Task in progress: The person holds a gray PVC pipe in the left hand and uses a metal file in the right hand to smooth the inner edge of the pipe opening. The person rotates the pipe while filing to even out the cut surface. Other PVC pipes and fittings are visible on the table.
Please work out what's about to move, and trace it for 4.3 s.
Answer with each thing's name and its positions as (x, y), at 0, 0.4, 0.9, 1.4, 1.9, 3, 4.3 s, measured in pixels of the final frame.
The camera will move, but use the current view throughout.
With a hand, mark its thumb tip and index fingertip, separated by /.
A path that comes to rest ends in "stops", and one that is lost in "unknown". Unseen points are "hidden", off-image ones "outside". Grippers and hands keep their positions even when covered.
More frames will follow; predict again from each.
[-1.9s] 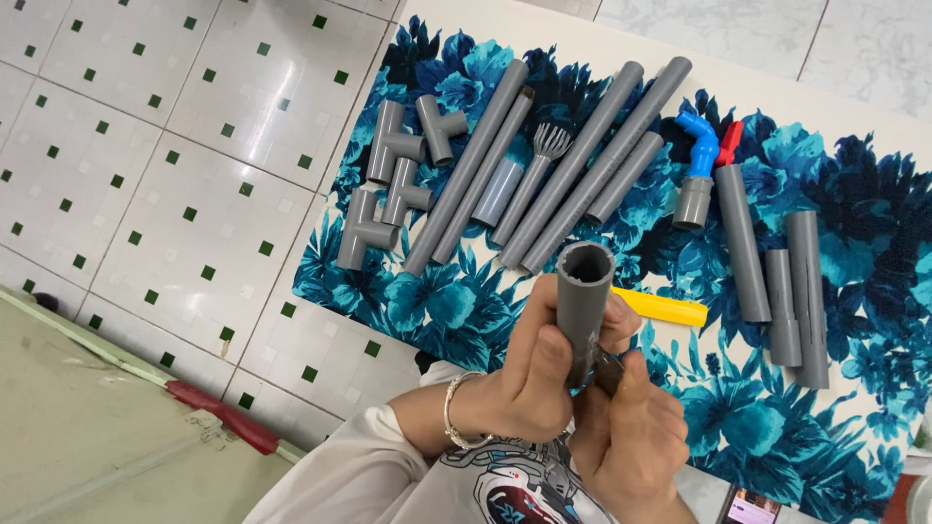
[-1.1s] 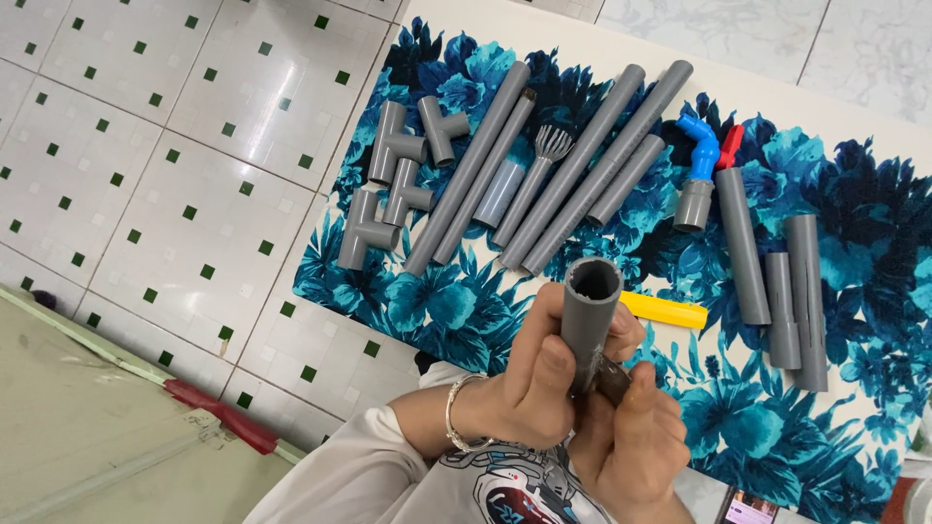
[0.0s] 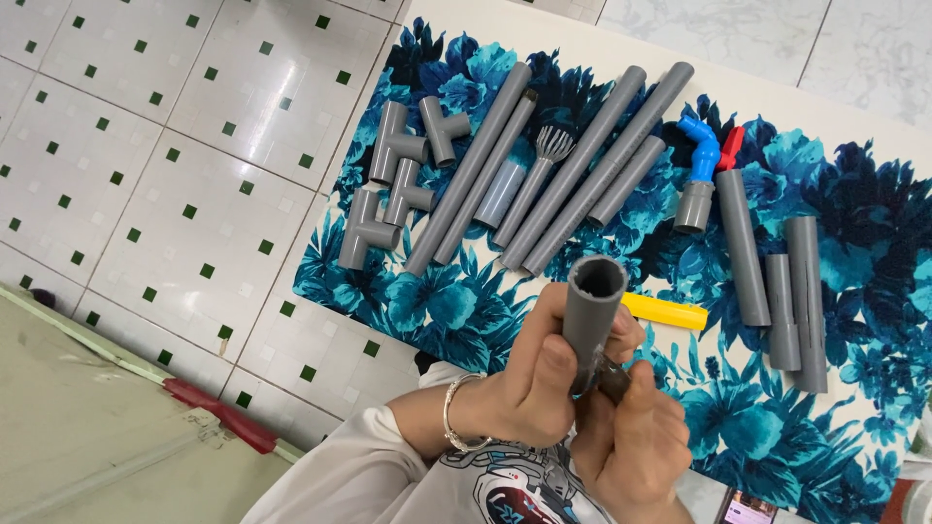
gray PVC pipe: (588, 325) (603, 312) (618, 316) (628, 314) (624, 296) (600, 293) (595, 328)
flat metal file: (612, 384) (631, 411) (733, 389) (745, 375) (647, 377) (645, 370) (620, 375)
left hand: (566, 348)/(617, 323) (571, 335)/(631, 318) (597, 301)/(666, 309) (603, 297)/(680, 292) (582, 297)/(638, 246) (576, 309)/(616, 262) (587, 361)/(616, 288)
right hand: (592, 391)/(649, 368) (601, 408)/(625, 363) (745, 370)/(732, 299) (738, 363)/(712, 356) (644, 396)/(656, 330) (650, 388)/(674, 346) (615, 389)/(660, 356)

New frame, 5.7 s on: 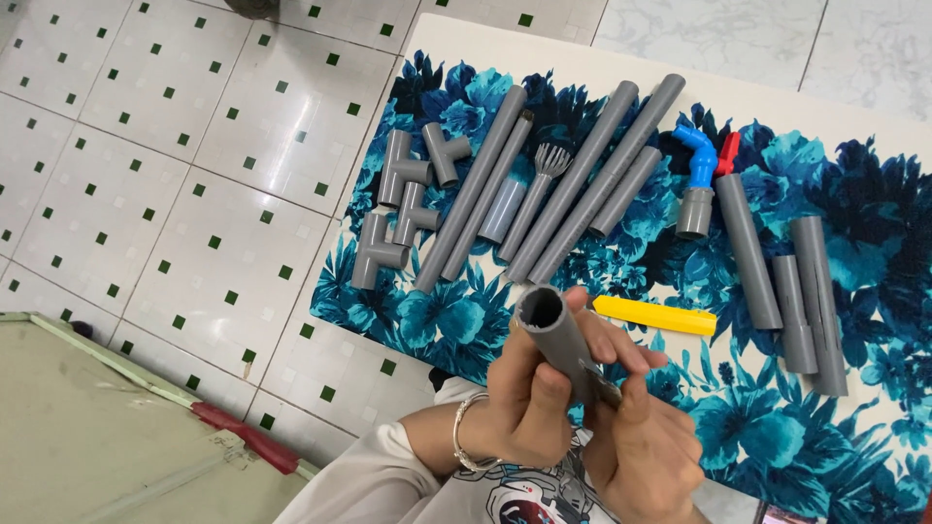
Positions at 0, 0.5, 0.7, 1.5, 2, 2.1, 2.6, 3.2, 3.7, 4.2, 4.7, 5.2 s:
gray PVC pipe: (564, 345) (561, 346) (558, 343) (570, 338) (575, 331) (572, 328) (570, 322) (575, 325) (561, 311) (563, 316) (569, 318) (564, 310)
flat metal file: (610, 396) (610, 396) (608, 395) (615, 393) (617, 390) (615, 389) (613, 386) (616, 382) (601, 377) (605, 377) (610, 378) (602, 379)
left hand: (554, 372)/(576, 300) (556, 373)/(577, 304) (550, 369)/(576, 297) (558, 362)/(609, 340) (566, 361)/(599, 293) (559, 357)/(591, 290) (557, 350)/(586, 282) (561, 354)/(594, 285) (548, 339)/(578, 272) (552, 345)/(581, 275) (556, 345)/(588, 280) (552, 338)/(582, 271)
right hand: (597, 395)/(640, 376) (599, 399)/(647, 380) (592, 399)/(641, 380) (602, 401)/(651, 380) (605, 401)/(649, 383) (612, 396)/(635, 386) (595, 398)/(644, 369) (604, 394)/(651, 366) (593, 393)/(631, 365) (622, 373)/(620, 414) (597, 394)/(641, 369) (596, 396)/(632, 368)

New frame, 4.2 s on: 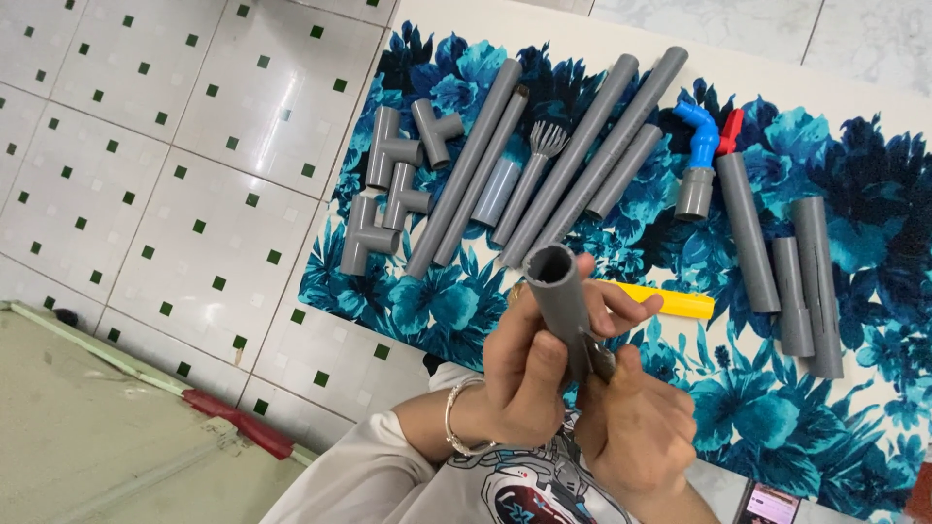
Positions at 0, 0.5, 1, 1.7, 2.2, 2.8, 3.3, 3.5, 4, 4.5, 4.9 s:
gray PVC pipe: (565, 310) (570, 311) (565, 303) (566, 299) (565, 307) (561, 313) (562, 320) (561, 321) (564, 327) (572, 327) (566, 318)
flat metal file: (601, 365) (608, 368) (600, 370) (612, 369) (603, 370) (600, 379) stops
left hand: (553, 340)/(584, 266) (557, 341)/(591, 271) (553, 333)/(585, 261) (548, 318)/(594, 248) (549, 340)/(588, 262) (540, 342)/(582, 267) (545, 352)/(580, 277) (543, 355)/(582, 281) (545, 362)/(587, 289) (554, 357)/(594, 284) (552, 354)/(589, 282)
right hand: (619, 361)/(616, 402) (594, 383)/(641, 359) (594, 386)/(632, 359) (607, 389)/(640, 356) (597, 392)/(635, 357) (594, 394)/(630, 366) (597, 394)/(637, 371) (598, 394)/(631, 366) (614, 388)/(642, 368) (595, 401)/(639, 369) (595, 399)/(639, 370)

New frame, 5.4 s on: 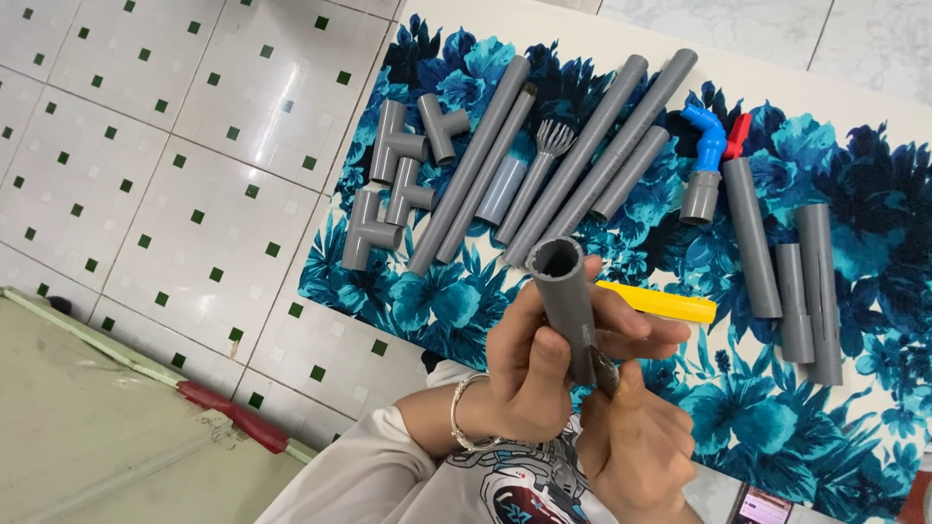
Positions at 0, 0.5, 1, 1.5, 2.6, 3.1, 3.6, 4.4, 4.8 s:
gray PVC pipe: (571, 307) (574, 307) (591, 300) (635, 331) (605, 323) (560, 327) (560, 338) (574, 346) (567, 345)
flat metal file: (604, 376) (621, 385) (686, 397) (744, 377) (768, 369) (619, 382) (614, 385) stops
left hand: (552, 340)/(593, 267) (552, 332)/(601, 264) (564, 307)/(604, 262) (600, 346)/(594, 319) (575, 332)/(632, 277) (540, 357)/(599, 294) (546, 374)/(590, 304) (565, 379)/(598, 321) (565, 378)/(596, 317)
right hand: (593, 393)/(635, 368) (608, 401)/(664, 368) (679, 381)/(677, 323) (769, 374)/(686, 300) (754, 370)/(707, 336) (614, 388)/(617, 376) (610, 391)/(617, 385) stops

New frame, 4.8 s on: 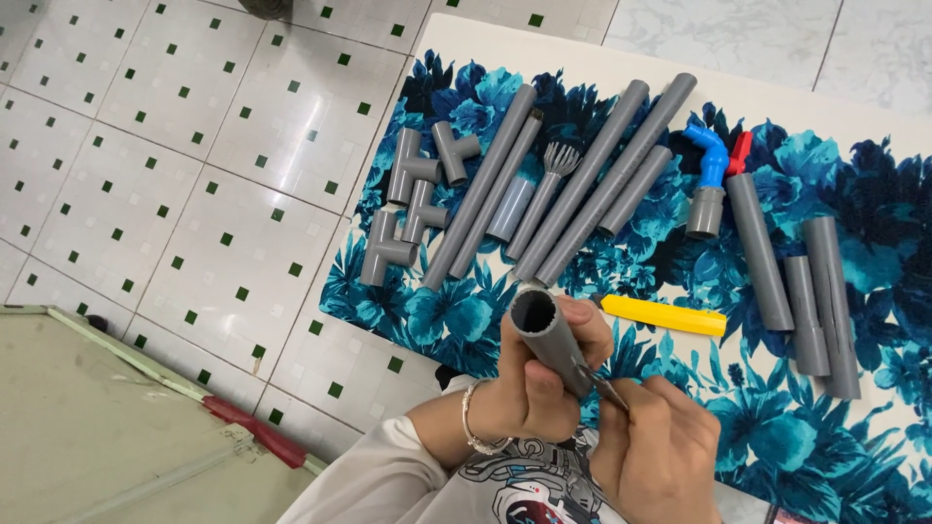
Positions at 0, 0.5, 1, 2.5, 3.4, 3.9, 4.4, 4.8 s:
left hand: (552, 373)/(582, 317) (541, 367)/(588, 336) (539, 366)/(591, 338) (533, 350)/(591, 328) (544, 365)/(603, 348) (546, 377)/(609, 357) stops
right hand: (606, 396)/(614, 392) (603, 400)/(608, 393) (598, 402)/(609, 392) (606, 406)/(631, 375) (598, 400)/(613, 383) (596, 400)/(631, 400) stops

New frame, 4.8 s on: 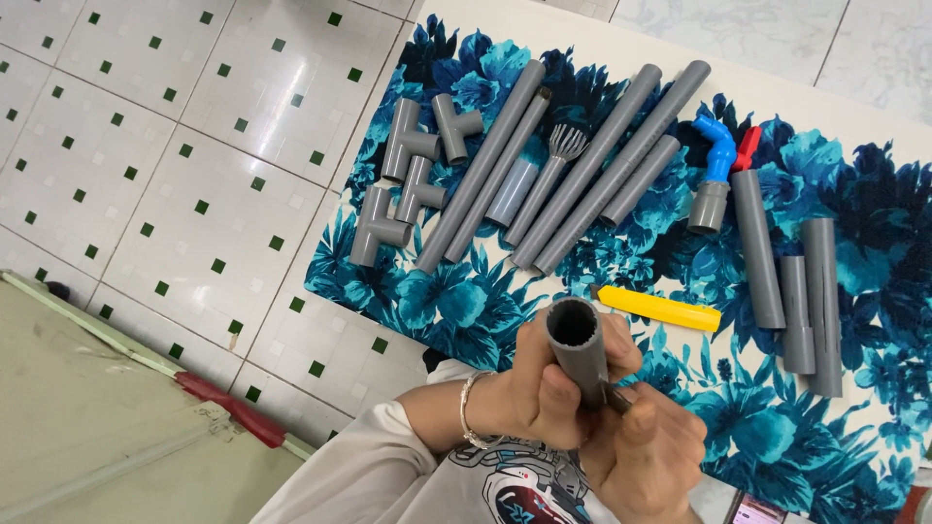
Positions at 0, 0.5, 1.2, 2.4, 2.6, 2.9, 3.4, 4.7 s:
gray PVC pipe: (581, 354) (583, 331) (578, 331) (579, 335) (576, 335) (582, 354) (567, 319) (569, 328)
flat metal file: (616, 400) (641, 399) (616, 390) (612, 389) (609, 387) (609, 377) (617, 383) (602, 384)
left hand: (566, 379)/(625, 359) (564, 352)/(619, 330) (559, 353)/(615, 332) (564, 360)/(611, 332) (565, 363)/(611, 332) (567, 378)/(621, 349) (552, 333)/(603, 311) (562, 361)/(600, 331)
right hand: (601, 392)/(649, 401) (618, 402)/(696, 385) (611, 393)/(652, 376) (596, 390)/(646, 373) (601, 386)/(644, 373) (603, 380)/(638, 384) (607, 393)/(651, 363) (595, 395)/(635, 371)

